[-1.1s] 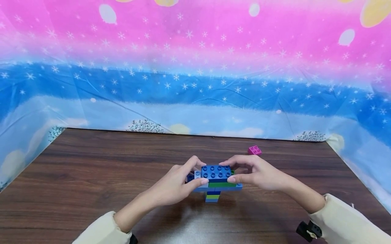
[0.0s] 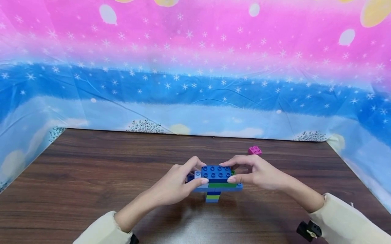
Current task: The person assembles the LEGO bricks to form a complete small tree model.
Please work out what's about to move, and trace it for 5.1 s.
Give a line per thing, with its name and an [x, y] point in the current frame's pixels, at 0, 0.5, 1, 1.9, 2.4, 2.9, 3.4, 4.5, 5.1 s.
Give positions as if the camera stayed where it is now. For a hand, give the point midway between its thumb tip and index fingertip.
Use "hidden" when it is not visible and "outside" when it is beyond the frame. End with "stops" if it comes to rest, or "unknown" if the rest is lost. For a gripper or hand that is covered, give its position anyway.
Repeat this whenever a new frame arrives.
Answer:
pink square LEGO brick: [255, 150] [255, 150] [254, 151] [253, 151] [255, 151] [255, 152] [253, 159] [236, 160] [224, 165]
right hand: [220, 170] [220, 169] [227, 156] [245, 146] [247, 147] [247, 148] [247, 153] [230, 156] [219, 161]

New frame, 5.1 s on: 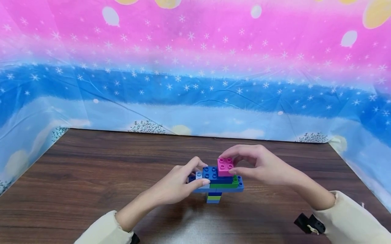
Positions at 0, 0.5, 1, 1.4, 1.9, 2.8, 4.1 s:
pink square LEGO brick: [225, 166] [220, 169] [219, 168] [219, 169] [219, 169] [219, 169] [216, 157]
blue and green LEGO tree model: [216, 185] [215, 185] [216, 185] [215, 185] [215, 185] [216, 185] [214, 177]
left hand: [204, 173] [204, 174] [204, 173] [204, 172] [204, 172] [205, 172] [191, 173]
right hand: [220, 163] [215, 166] [216, 165] [215, 165] [214, 167] [214, 166] [229, 174]

